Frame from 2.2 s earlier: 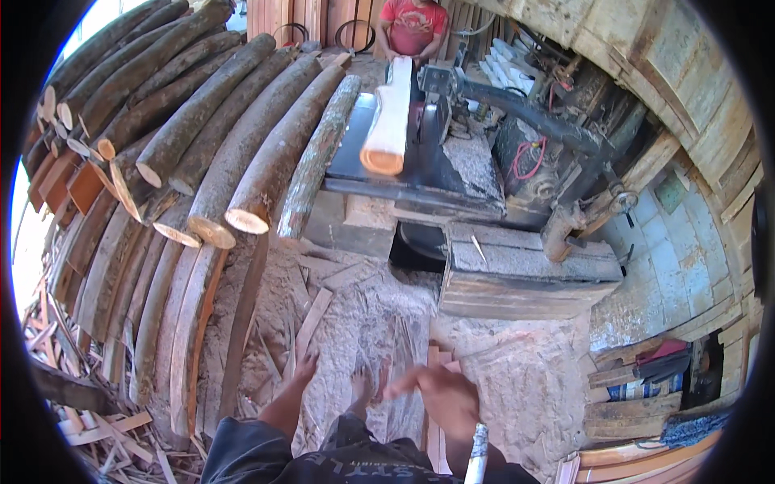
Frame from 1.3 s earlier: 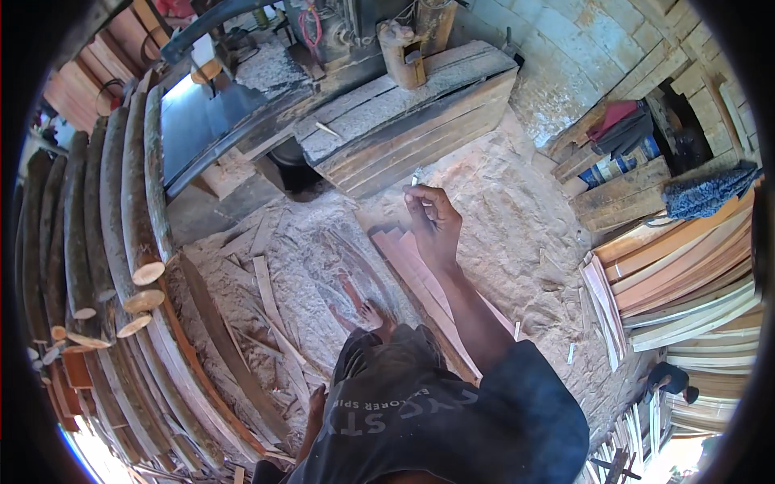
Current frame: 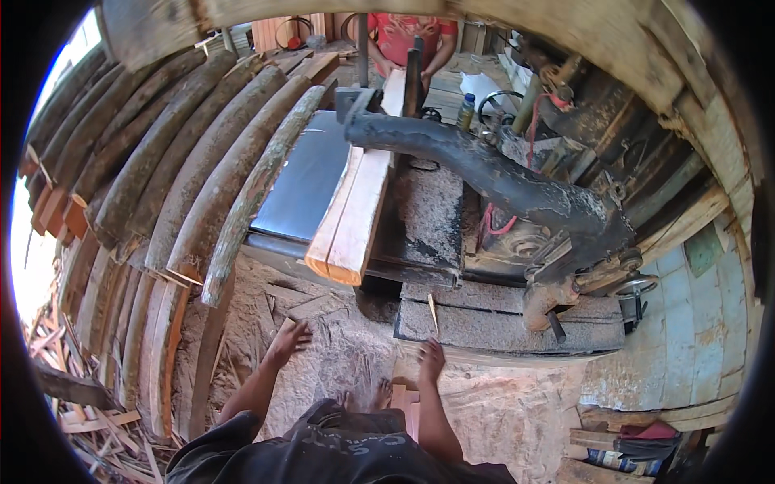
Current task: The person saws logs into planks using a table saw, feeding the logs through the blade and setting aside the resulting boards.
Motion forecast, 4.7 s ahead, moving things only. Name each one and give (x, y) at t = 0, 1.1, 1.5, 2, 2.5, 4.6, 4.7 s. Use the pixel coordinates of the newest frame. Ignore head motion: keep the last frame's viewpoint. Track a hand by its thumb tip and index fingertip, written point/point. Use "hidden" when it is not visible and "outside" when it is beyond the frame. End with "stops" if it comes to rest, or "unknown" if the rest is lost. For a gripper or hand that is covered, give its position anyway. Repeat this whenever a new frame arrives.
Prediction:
wide pale plank: (364, 200) (274, 386) (274, 479) (310, 470) (325, 447) (441, 434) (441, 434)
narrow pale plank with a knot: (337, 206) (281, 334) (275, 402) (279, 400) (316, 236) (353, 151) (353, 151)
left hand: (305, 323)/(307, 324) (272, 408)/(284, 402) (269, 455)/(279, 450) (275, 463)/(287, 456) (319, 385)/(325, 359) (273, 376)/(277, 381) (282, 357)/(286, 362)
right hand: (431, 345)/(433, 339) (317, 431)/(334, 409) (316, 476)/(334, 456) outside outside (369, 393)/(371, 395) (373, 368)/(376, 373)

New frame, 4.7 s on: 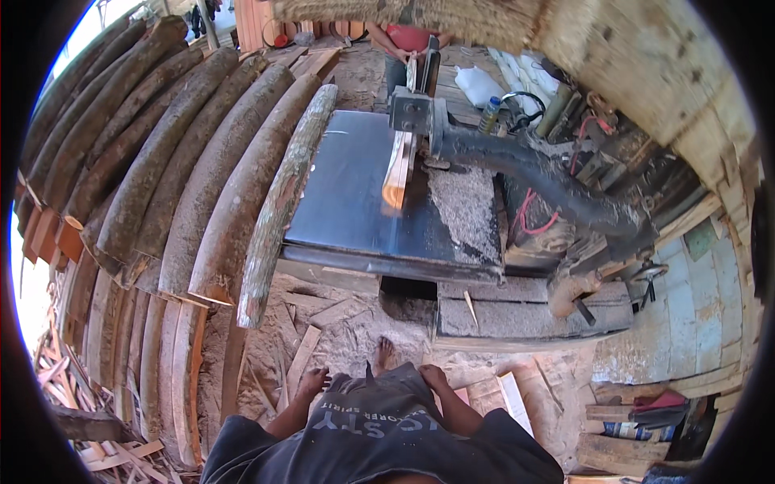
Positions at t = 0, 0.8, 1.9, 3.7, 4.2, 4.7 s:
narrow pale plank with a knot: (400, 157) (391, 212) (367, 370) (487, 402) stops
left hand: (326, 368)/(329, 373) (374, 276)/(373, 269) (354, 448)/(348, 424) outside (313, 446)/(311, 443) (337, 375)/(334, 367)
right hand: (420, 367)/(421, 371) (392, 286)/(395, 281) (366, 449)/(372, 429) unknown

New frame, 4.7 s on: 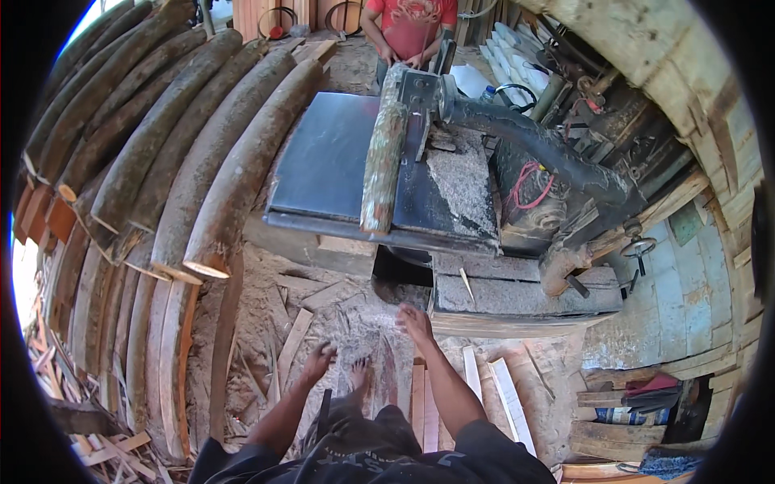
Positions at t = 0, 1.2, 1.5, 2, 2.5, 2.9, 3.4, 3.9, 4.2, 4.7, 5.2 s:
slim lichen-spotted log: (385, 151) (356, 357) (353, 368) (359, 169) (359, 169) (359, 169) (412, 162) (405, 230) (399, 288) (366, 397) (367, 261)
thin bark offcut: hidden hidden hidden hidden hidden hidden hidden hidden hidden (344, 380) (321, 331)
left hand: (334, 349)/(330, 343) (334, 445)/(324, 421) (337, 457)/(325, 436) (349, 302)/(332, 289) (259, 413)/(237, 408) (315, 335)/(310, 333) (385, 237)/(370, 238) (393, 297)/(372, 276) (388, 365)/(374, 343) (347, 473)/(334, 457) (307, 454)/(309, 446)
right hand: (400, 312)/(401, 306) (354, 443)/(355, 436) (371, 444)/(377, 435) (358, 311)/(361, 310) (370, 397)/(371, 395) (417, 279)/(415, 279) (415, 229)/(430, 226) (397, 338)/(414, 320) (393, 406)/(411, 386) outside (355, 381)/(376, 361)

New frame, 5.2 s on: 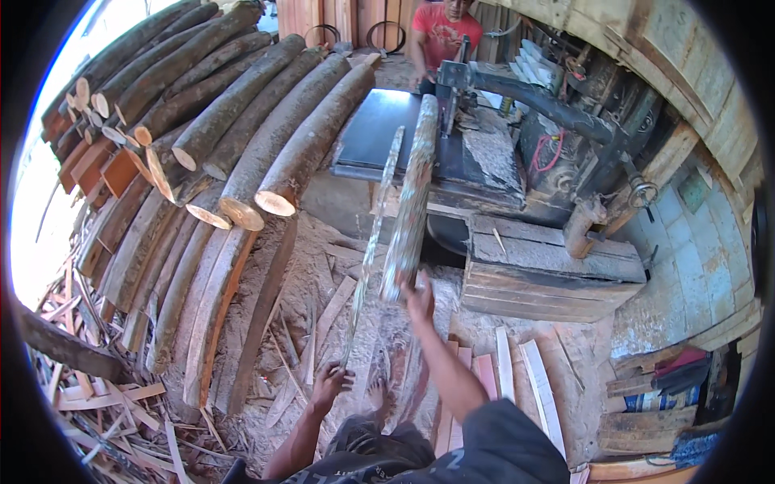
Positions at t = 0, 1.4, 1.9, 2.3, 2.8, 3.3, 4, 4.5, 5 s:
slim lichen-spotted log: (412, 200) hidden (437, 123) (442, 138) (440, 149) (433, 173) (426, 232) (458, 367) (462, 434)
thin bark offcut: (373, 242) (282, 371) hidden hidden hidden hidden hidden hidden hidden
left hand: (341, 373)/(344, 367) (302, 408)/(301, 406) (321, 324)/(321, 323) (378, 251)/(376, 252) (435, 199)/(427, 201) (425, 255)/(420, 249) (408, 352)/(405, 337) (463, 403)/(455, 389) (364, 404)/(361, 398)
right hand: (398, 291)/(418, 280) (426, 279)/(427, 273) (437, 345)/(441, 349) (435, 180)/(444, 186) (428, 219)/(434, 229) (419, 275)/(426, 276) (398, 372)/(405, 375) outside outside

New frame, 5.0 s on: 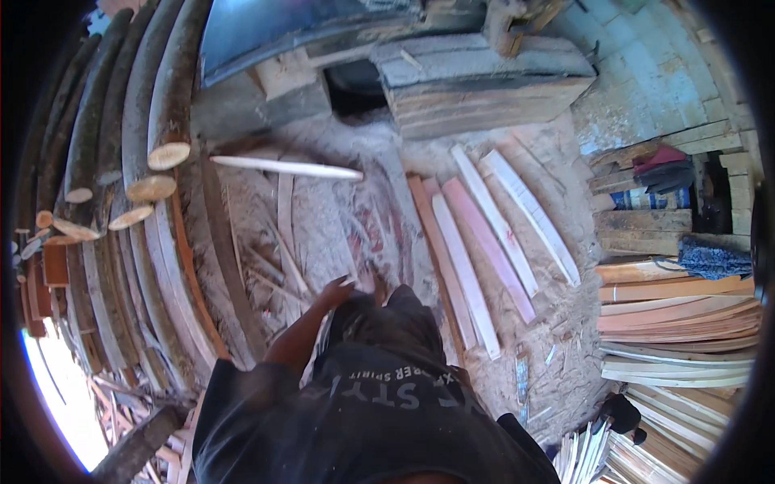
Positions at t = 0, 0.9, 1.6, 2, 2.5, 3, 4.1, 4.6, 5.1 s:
thin pale wood strip: (286, 167) (266, 155) stops
thick grey-brown log: (91, 103) (91, 103) (138, 63) (169, 44) outside outside stops
dark metal wrench: (507, 19) (507, 19) (507, 19) (507, 19) outside outside outside hidden hidden
left hand: (356, 287)/(352, 282) (245, 235)/(256, 238) (90, 167)/(92, 170) (141, 126)/(138, 139) (144, 30)/(136, 39) unknown
right hand: (454, 371)/(452, 371) (308, 104)/(308, 106) (302, 128)/(310, 130) (330, 20)/(329, 22) outside outside outside outside outside

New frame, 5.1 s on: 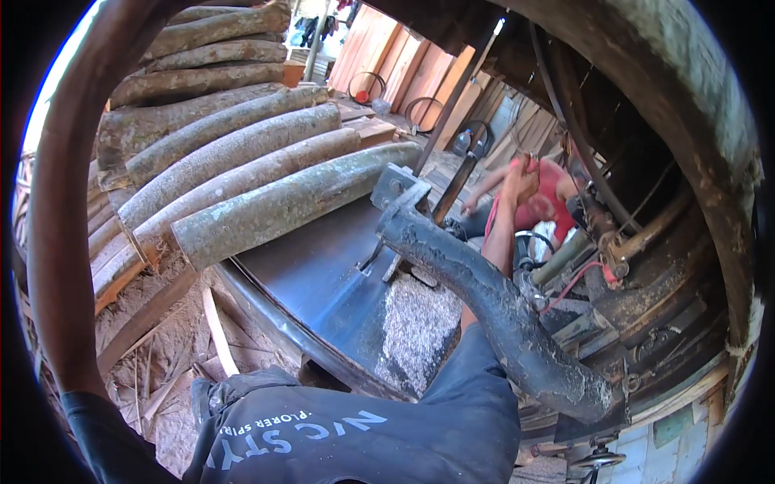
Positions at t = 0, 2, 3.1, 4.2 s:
right hand: (526, 150)/(527, 155) outside/(496, 483) (416, 296)/(423, 299) (436, 303)/(433, 299)

